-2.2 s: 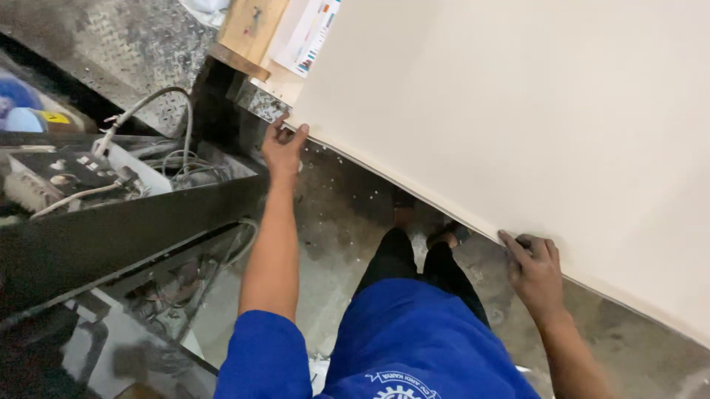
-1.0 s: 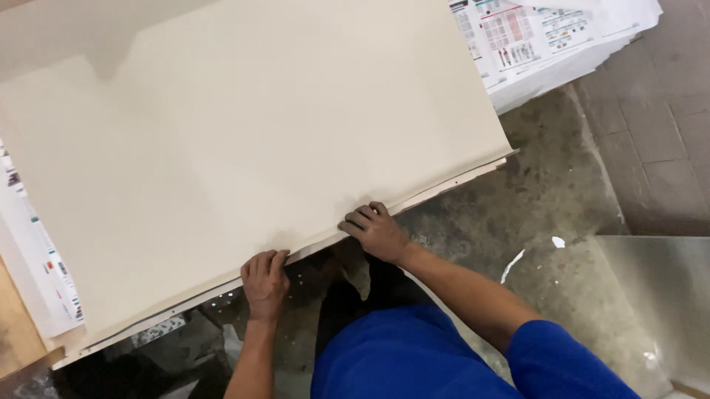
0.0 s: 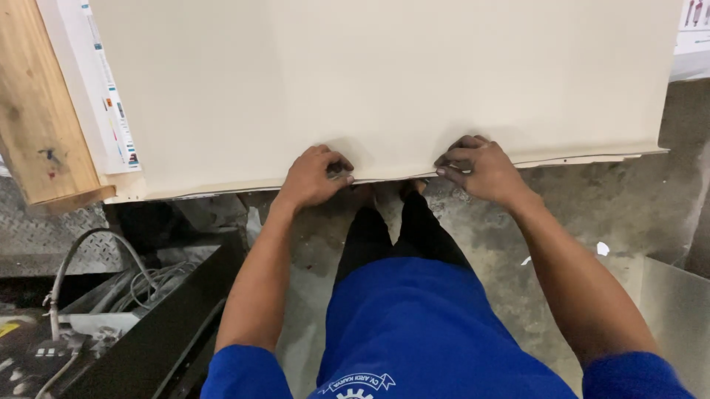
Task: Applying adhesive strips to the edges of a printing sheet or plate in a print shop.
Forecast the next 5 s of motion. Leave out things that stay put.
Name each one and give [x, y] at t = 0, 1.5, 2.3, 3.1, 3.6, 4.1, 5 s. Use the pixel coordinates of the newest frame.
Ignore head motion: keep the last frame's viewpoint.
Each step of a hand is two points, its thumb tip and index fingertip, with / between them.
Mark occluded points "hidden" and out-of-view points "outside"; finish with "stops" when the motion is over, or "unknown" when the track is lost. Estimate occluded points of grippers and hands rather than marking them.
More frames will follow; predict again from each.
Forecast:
large beige sheet with white back: [388, 55] [381, 47] [385, 48] [390, 48] [384, 48] [388, 48] [410, 37]
left hand: [350, 180]/[347, 168] [341, 188]/[348, 170] [344, 191]/[354, 182] [355, 191]/[357, 183] [350, 197]/[357, 181] [343, 196]/[356, 177] [342, 198]/[348, 183]
right hand: [439, 174]/[440, 164] [449, 179]/[431, 165] [434, 173]/[434, 164] [450, 181]/[432, 164] [446, 184]/[432, 169] [451, 191]/[436, 174] [517, 183]/[513, 170]

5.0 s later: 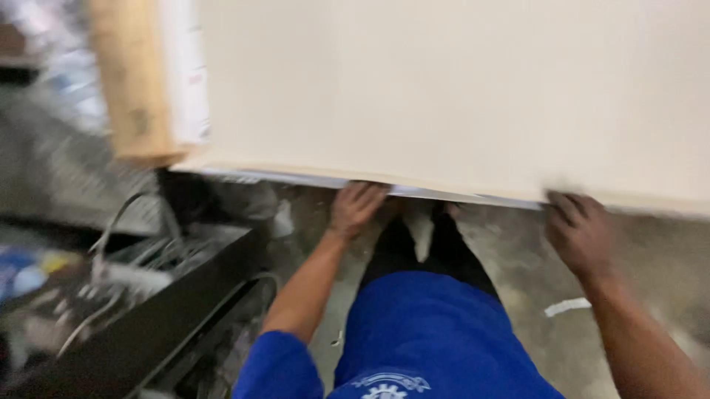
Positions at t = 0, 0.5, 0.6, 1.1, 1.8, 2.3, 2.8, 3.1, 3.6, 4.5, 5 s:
large beige sheet with white back: [466, 67] [411, 62] [416, 71] [422, 74] [445, 78] [446, 81] [451, 67] [454, 63] [448, 63] [448, 62] [419, 61]
left hand: [374, 204]/[382, 191] [315, 203]/[320, 188] [301, 203]/[306, 185] [312, 202]/[319, 186] [319, 200]/[329, 188] [322, 197]/[330, 189] [325, 196]/[335, 183] [328, 191]/[337, 182] [339, 196]/[340, 187] [399, 183]/[382, 184] [428, 191]/[416, 157]
right hand: [549, 220]/[547, 206] [557, 218]/[556, 210] [554, 217]/[556, 211] [549, 215]/[549, 212] [537, 215]/[537, 211] [545, 210]/[540, 202] [544, 212]/[529, 200] [537, 214]/[527, 200] [523, 209]/[522, 201] [468, 216]/[449, 191] [455, 213]/[438, 189]

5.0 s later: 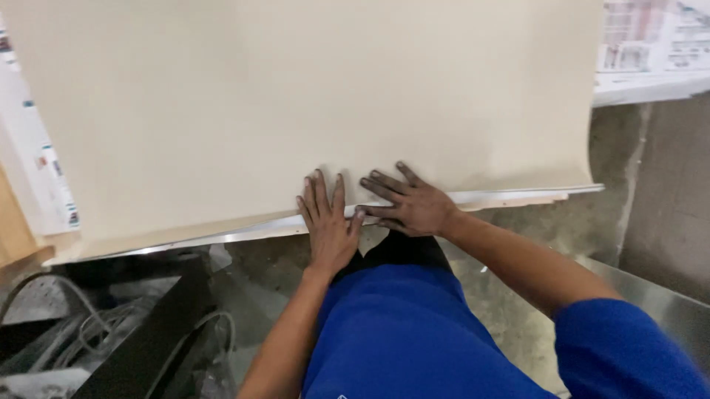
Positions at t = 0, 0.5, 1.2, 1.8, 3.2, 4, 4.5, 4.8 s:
large beige sheet with white back: [316, 78] [306, 75] [304, 76] [348, 82] [294, 98] [329, 88] [350, 81] [356, 85]
left hand: [354, 209]/[335, 177] [346, 204]/[311, 166] [352, 205]/[311, 166] [357, 201]/[337, 168] [152, 211]/[93, 232] [126, 180]/[107, 165] [233, 187]/[216, 165] [359, 225]/[353, 198]
right hand: [384, 225]/[364, 205] [474, 205]/[475, 194] [479, 193]/[463, 164] [384, 212]/[353, 198] [407, 219]/[389, 201] [406, 224]/[390, 207] [397, 213]/[394, 204] [397, 212]/[392, 204]

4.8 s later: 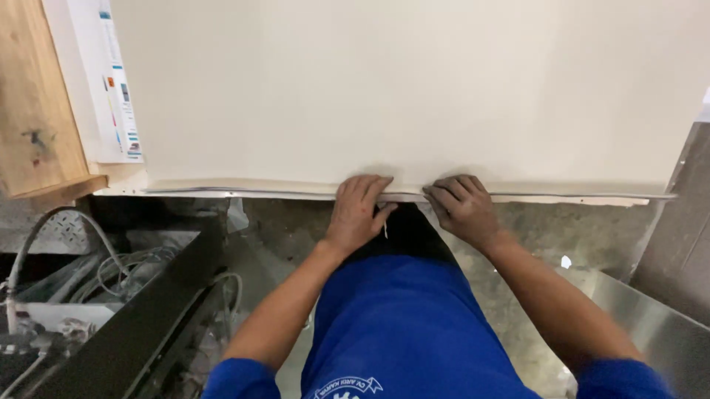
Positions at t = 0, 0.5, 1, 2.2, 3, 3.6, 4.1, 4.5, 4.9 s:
large beige sheet with white back: [408, 61] [415, 64] [413, 57] [391, 54] [376, 43] outside outside outside outside
left hand: [391, 209]/[389, 179] [390, 202]/[389, 183] [390, 196]/[393, 188] [390, 195]/[395, 187] [396, 196]/[403, 191] [400, 195]/[410, 189] [398, 191]/[410, 187] [393, 189]/[422, 188] [393, 184]/[422, 189]
right hand: [430, 199]/[427, 191] [448, 205]/[462, 170] [406, 201]/[408, 187] [407, 208]/[406, 194] [413, 201]/[417, 192] [412, 196]/[417, 193] [402, 205]/[412, 199] [412, 204]/[421, 203] [405, 203]/[413, 200]

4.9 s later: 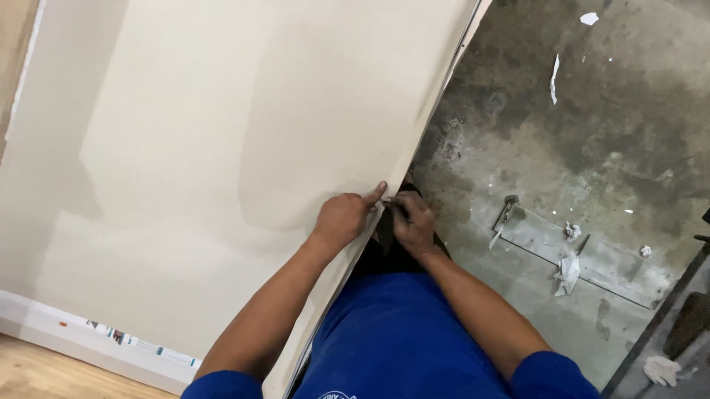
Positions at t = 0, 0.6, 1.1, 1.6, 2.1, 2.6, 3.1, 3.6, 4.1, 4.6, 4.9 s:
large beige sheet with white back: [211, 150] [209, 157] [210, 155] [213, 146] [221, 139] [221, 143] [227, 148] [235, 148] [235, 135] [221, 158] [238, 186]
small white paper scrap: [386, 201] [380, 200] [384, 200] [379, 198] [389, 194] [379, 201] [384, 209] [385, 211] [457, 202] [507, 166] [514, 77]
left hand: [370, 209]/[386, 184] [377, 195]/[369, 191] [374, 194]/[368, 191] [375, 191]/[370, 187] [375, 190]/[367, 189] [384, 188]/[362, 190] [379, 190]/[357, 189] [380, 189]/[359, 190] [386, 200]/[364, 197] [358, 276]/[353, 271] [366, 291]/[360, 287]
right hand: [391, 206]/[391, 201] [380, 214]/[382, 202] [383, 205]/[386, 204] [381, 215]/[379, 201] [385, 200]/[384, 202] [384, 209]/[384, 203] [382, 210]/[386, 207] [382, 211]/[386, 208] [452, 202]/[456, 196] [511, 155]/[514, 152] [515, 73]/[516, 68]

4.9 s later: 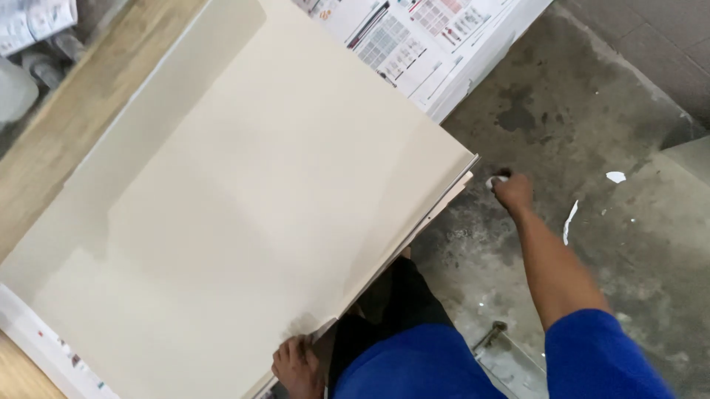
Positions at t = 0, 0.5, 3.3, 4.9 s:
large beige sheet with white back: [227, 205] [256, 247] [163, 219] hidden
left hand: [310, 342]/[305, 335] [316, 338]/[309, 338] [271, 314]/[284, 320] outside
right hand: [494, 179]/[497, 175] [388, 264]/[377, 250] [35, 123]/[4, 97] unknown

